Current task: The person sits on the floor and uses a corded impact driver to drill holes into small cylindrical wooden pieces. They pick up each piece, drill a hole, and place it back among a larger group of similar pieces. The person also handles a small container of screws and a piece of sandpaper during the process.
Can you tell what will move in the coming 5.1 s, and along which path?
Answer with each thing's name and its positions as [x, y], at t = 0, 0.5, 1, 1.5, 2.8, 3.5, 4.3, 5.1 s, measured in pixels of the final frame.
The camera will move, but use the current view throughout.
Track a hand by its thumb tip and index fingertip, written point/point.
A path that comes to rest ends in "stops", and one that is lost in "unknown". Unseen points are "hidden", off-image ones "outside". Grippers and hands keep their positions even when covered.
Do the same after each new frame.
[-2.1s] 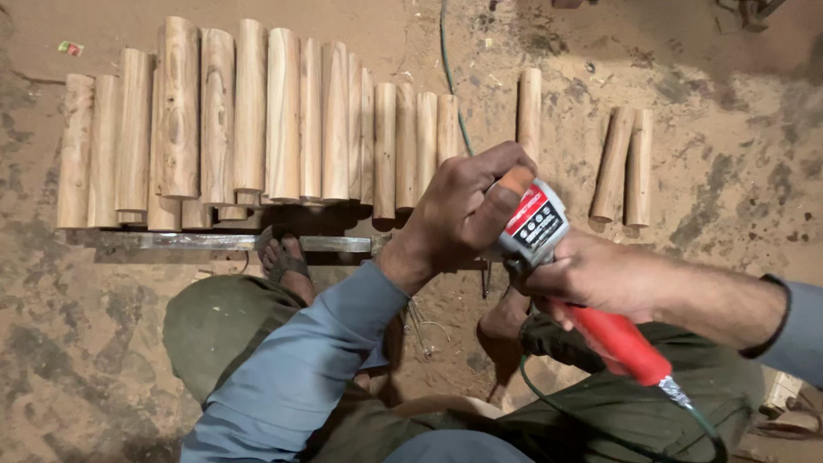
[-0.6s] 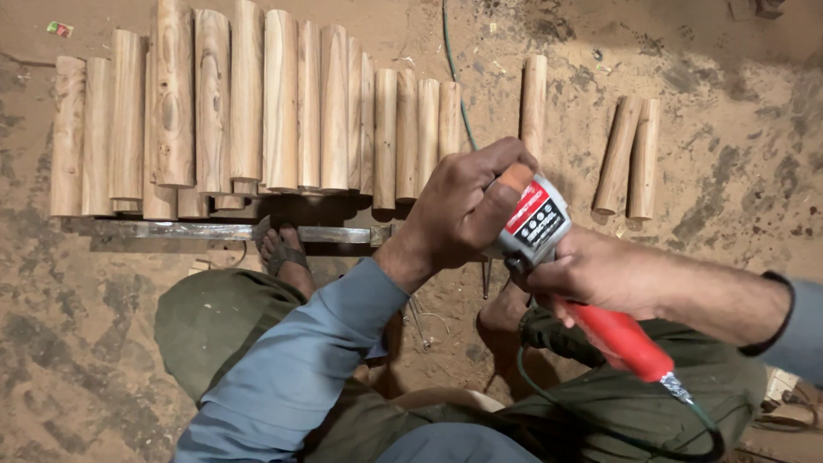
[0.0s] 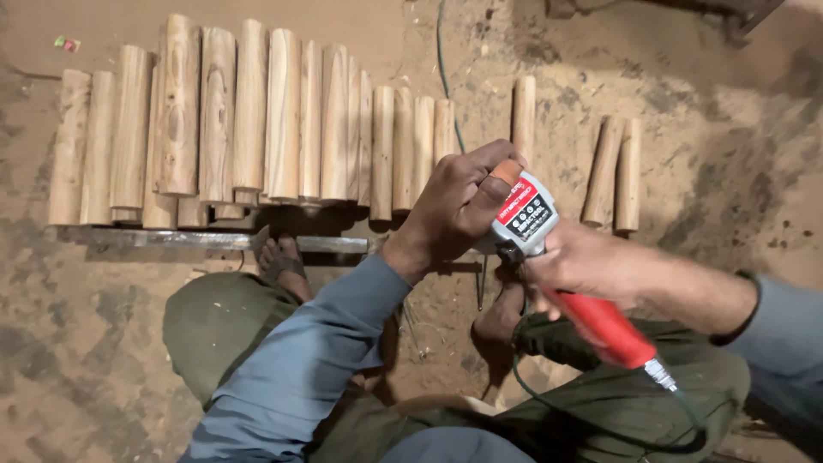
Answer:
red and grey corded impact driver: [556, 273] [555, 250] [560, 275] [579, 289] [423, 334] stops
cylindrical wooden piece: hidden hidden hidden hidden [443, 236] [430, 222] [426, 223] [437, 239]
metal bar clamp crank handle: [482, 283] [482, 283] [482, 283] [482, 283] [482, 283] [499, 252] [497, 213] [492, 264]
left hand: [512, 167]/[518, 175] [517, 183]/[516, 170] [530, 193]/[533, 184] [555, 199]/[562, 201] [476, 174]/[451, 184] [475, 216]/[465, 229] [490, 241]/[458, 240] [484, 241]/[458, 241]
right hand: [520, 272]/[514, 276] [520, 264]/[555, 150] [518, 273]/[504, 271] [550, 290]/[540, 292] [412, 350]/[431, 333] [491, 239]/[498, 238] [483, 175]/[482, 178] [484, 273]/[486, 282]

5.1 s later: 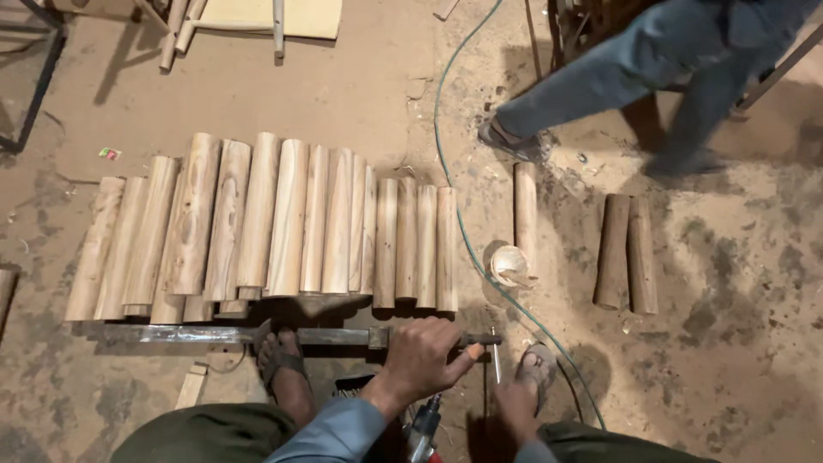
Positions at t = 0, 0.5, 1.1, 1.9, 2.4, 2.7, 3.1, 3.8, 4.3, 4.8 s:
cylindrical wooden piece: [431, 345] [415, 339] [423, 342] [435, 330] [411, 299] [312, 239] [253, 195] [224, 213] stops
metal bar clamp crank handle: [496, 360] [496, 338] [501, 318] hidden hidden hidden hidden hidden [489, 380] [489, 380]
left hand: [478, 351]/[452, 348] [481, 357]/[453, 352] [484, 371]/[463, 343] [447, 343]/[434, 308] [393, 255]/[327, 203] [431, 320]/[382, 250] [497, 413]/[482, 327] [471, 374]/[438, 388] [455, 432]/[428, 428] [412, 425]/[390, 417]
right hand: [491, 366]/[494, 376] [486, 322]/[488, 324] [507, 273]/[507, 274] [431, 352]/[437, 325] [405, 400]/[426, 340] [295, 318]/[330, 270] [218, 252]/[227, 215] [256, 316]/[257, 296] [545, 256]/[551, 259] [519, 248]/[545, 231]

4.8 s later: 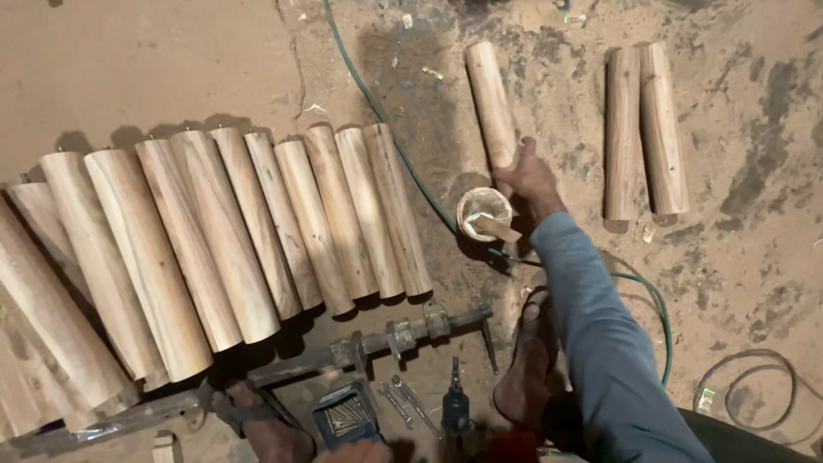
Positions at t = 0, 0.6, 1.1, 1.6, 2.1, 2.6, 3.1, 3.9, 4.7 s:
cylindrical wooden piece: [494, 116] [491, 339] [406, 440] [397, 420] outside outside outside outside outside
metal bar clamp crank handle: [489, 342] [489, 342] [489, 342] [489, 342] [493, 317] [497, 290] [487, 279] hidden [471, 329]
left hand: outside/[377, 455] outside/[471, 440] [442, 456]/[400, 389] outside/[393, 375] outside/[410, 427] outside/[408, 413] outside/[407, 399] outside/[418, 395] [402, 459]/[374, 425]
right hand: [493, 174]/[524, 138] [525, 310]/[500, 282] [409, 412]/[402, 375] [403, 393]/[398, 344] [406, 415]/[403, 369] [476, 299]/[481, 291] [463, 254]/[467, 246] [406, 352]/[408, 328] [427, 348]/[432, 326]

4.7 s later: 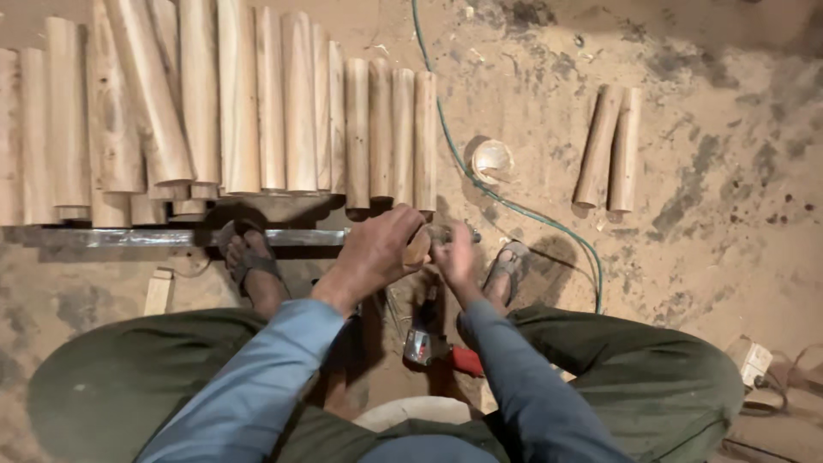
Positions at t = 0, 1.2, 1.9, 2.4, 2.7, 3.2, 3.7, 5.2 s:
cylindrical wooden piece: [411, 242] [397, 237] [397, 242] [394, 248] [390, 236] [400, 247] [396, 225] [396, 241]
metal bar clamp crank handle: [465, 238] [466, 208] [462, 232] [472, 260] [475, 264] [481, 204] stops
left hand: [424, 260]/[419, 220] [425, 275]/[414, 234] [418, 280]/[410, 235] [411, 271]/[402, 226] [420, 227]/[393, 235] [409, 231]/[408, 243] [425, 238]/[416, 250] [460, 276]/[431, 249]
right hand: [433, 237]/[441, 220] [473, 177]/[477, 179] [453, 223]/[458, 227] [464, 280]/[462, 288] [474, 274]/[471, 281] [515, 245]/[508, 248] [513, 170]/[502, 178] [421, 328]/[433, 306]

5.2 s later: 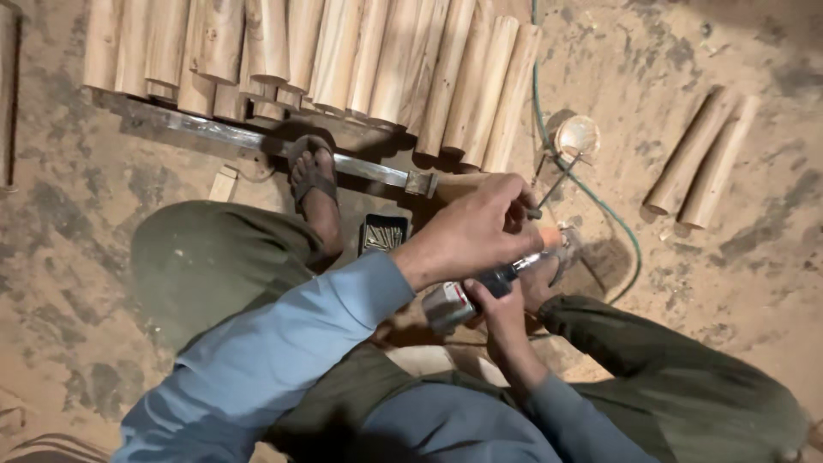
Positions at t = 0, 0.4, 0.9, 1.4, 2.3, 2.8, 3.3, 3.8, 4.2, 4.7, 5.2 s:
red and grey corded impact driver: [473, 293] [361, 396] [363, 326] [396, 350] [401, 312] [406, 324] [390, 311] [421, 395] [407, 457] [402, 453] [398, 448]
long metal screw: hidden hidden hidden hidden hidden hidden hidden [500, 256] [521, 378] [500, 390] [491, 374]
left hand: [561, 235]/[526, 203] [430, 333]/[425, 336] [377, 336]/[371, 337] [406, 346]/[398, 363] [389, 293]/[404, 311] [399, 287]/[418, 322] [399, 293]/[428, 283] [454, 388]/[453, 392] [475, 448]/[470, 418] [474, 425]/[484, 390] [467, 413]/[455, 392]
right hand: [471, 285]/[486, 267] [345, 439]/[367, 336] [384, 247]/[389, 247] [382, 240]/[384, 245] [388, 241]/[389, 242] [388, 243]/[386, 242] [384, 247]/[381, 238] [476, 263]/[476, 259] [513, 384]/[503, 355] [510, 393]/[502, 363] [505, 366]/[498, 360]

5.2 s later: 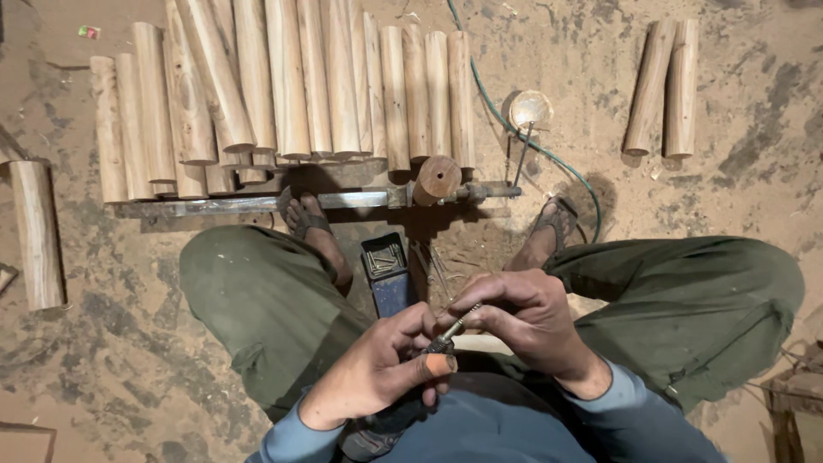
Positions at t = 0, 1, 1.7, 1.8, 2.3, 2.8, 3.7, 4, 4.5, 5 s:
long metal screw: [460, 323] [455, 311] [451, 312] [450, 308] [455, 308] [450, 309] [453, 310] [450, 308] stops
left hand: [448, 363]/[438, 351] [443, 352]/[435, 342] [444, 349]/[435, 340] [442, 350]/[442, 333] [445, 349]/[446, 328] [443, 349]/[447, 332] [444, 345]/[450, 331] [443, 345]/[444, 332] [444, 343]/[433, 336] [443, 340]/[439, 327]
right hand: [471, 312]/[464, 309] [443, 317]/[450, 310] [442, 322]/[435, 315] [442, 313]/[448, 299] [446, 323]/[436, 321] [441, 328]/[436, 299] [458, 311]/[424, 298] [457, 306]/[429, 296] [450, 301]/[458, 298] [432, 315]/[429, 324]

